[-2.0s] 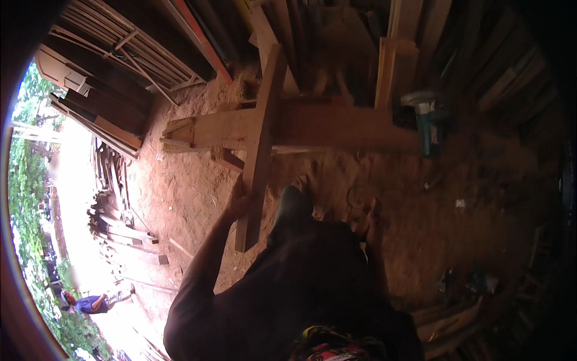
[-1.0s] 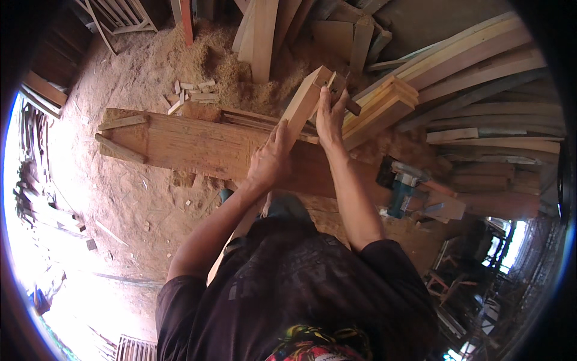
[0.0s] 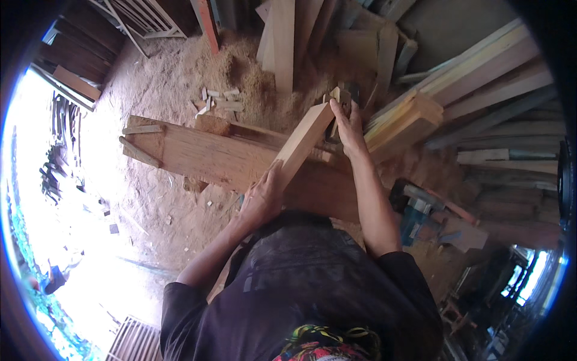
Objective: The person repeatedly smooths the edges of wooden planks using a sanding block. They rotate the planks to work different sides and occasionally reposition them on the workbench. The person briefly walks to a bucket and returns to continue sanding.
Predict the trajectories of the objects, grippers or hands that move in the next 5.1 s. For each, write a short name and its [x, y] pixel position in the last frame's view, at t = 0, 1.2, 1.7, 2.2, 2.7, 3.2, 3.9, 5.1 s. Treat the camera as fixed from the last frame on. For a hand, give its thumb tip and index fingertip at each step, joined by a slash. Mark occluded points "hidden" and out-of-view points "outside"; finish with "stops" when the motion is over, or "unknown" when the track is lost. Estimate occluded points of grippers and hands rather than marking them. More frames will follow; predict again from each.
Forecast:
long wooden plank: [273, 180] [276, 182] [273, 181] [247, 170] [236, 163] [240, 190] [255, 170] [258, 176]
wooden block hand tool: [341, 104] [325, 125] [321, 130] [353, 135] [341, 150] [364, 146] [334, 119] [321, 101]
left hand: [280, 190]/[277, 160] [279, 197]/[274, 162] [280, 195]/[276, 163] [274, 153]/[254, 120] [245, 198]/[247, 168] [233, 216]/[228, 189] [264, 158]/[263, 132] [276, 159]/[271, 128]
right hand: [334, 99]/[343, 93] [327, 110]/[317, 125] [320, 112]/[312, 126] [366, 122]/[352, 128] [360, 140]/[349, 135] [378, 150]/[365, 138] [344, 114]/[343, 107] [308, 101]/[333, 92]

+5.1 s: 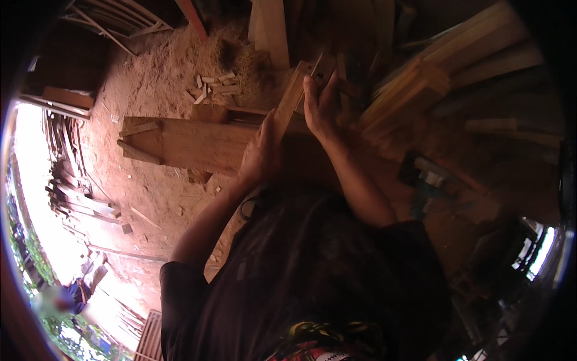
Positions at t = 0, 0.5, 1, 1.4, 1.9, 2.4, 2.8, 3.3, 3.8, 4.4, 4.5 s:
long wooden plank: [262, 160] [264, 163] [264, 160] [263, 158] [260, 172] [264, 174] [264, 167] [261, 172] [263, 169] [254, 136] [254, 134]
wooden block hand tool: [321, 77] [325, 84] [323, 88] [322, 94] [320, 82] [309, 99] [306, 100] [301, 105] [303, 96] [369, 141] [371, 147]
left hand: [279, 140]/[271, 109] [279, 139]/[274, 108] [279, 135]/[276, 105] [278, 130]/[277, 106] [273, 154]/[264, 131] [272, 169]/[261, 138] [270, 175]/[260, 142] [271, 173]/[256, 146] [272, 172]/[255, 144] [269, 108]/[252, 87] [271, 105]/[253, 84]
right hand: [308, 78]/[334, 66] [309, 82]/[336, 70] [304, 86]/[334, 71] [298, 90]/[331, 73] [304, 75]/[319, 67] [308, 70]/[301, 94] [300, 78]/[297, 95] [298, 85]/[294, 101] [301, 67]/[293, 95] [379, 144]/[380, 121] [380, 152]/[382, 128]

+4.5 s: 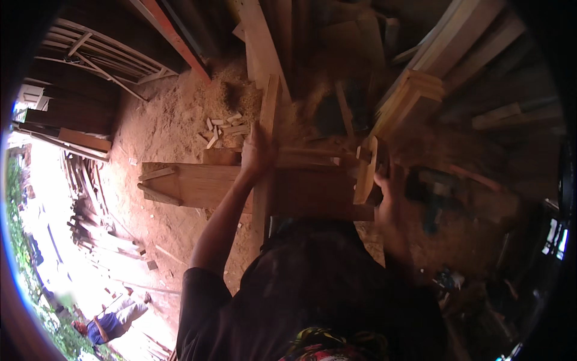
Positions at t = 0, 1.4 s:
long wooden plank: [262, 169] [290, 176]
wooden block hand tool: [370, 168] [337, 234]
left hand: [275, 141]/[256, 122] [301, 172]/[278, 159]
right hand: [378, 172]/[379, 147] [331, 251]/[347, 221]

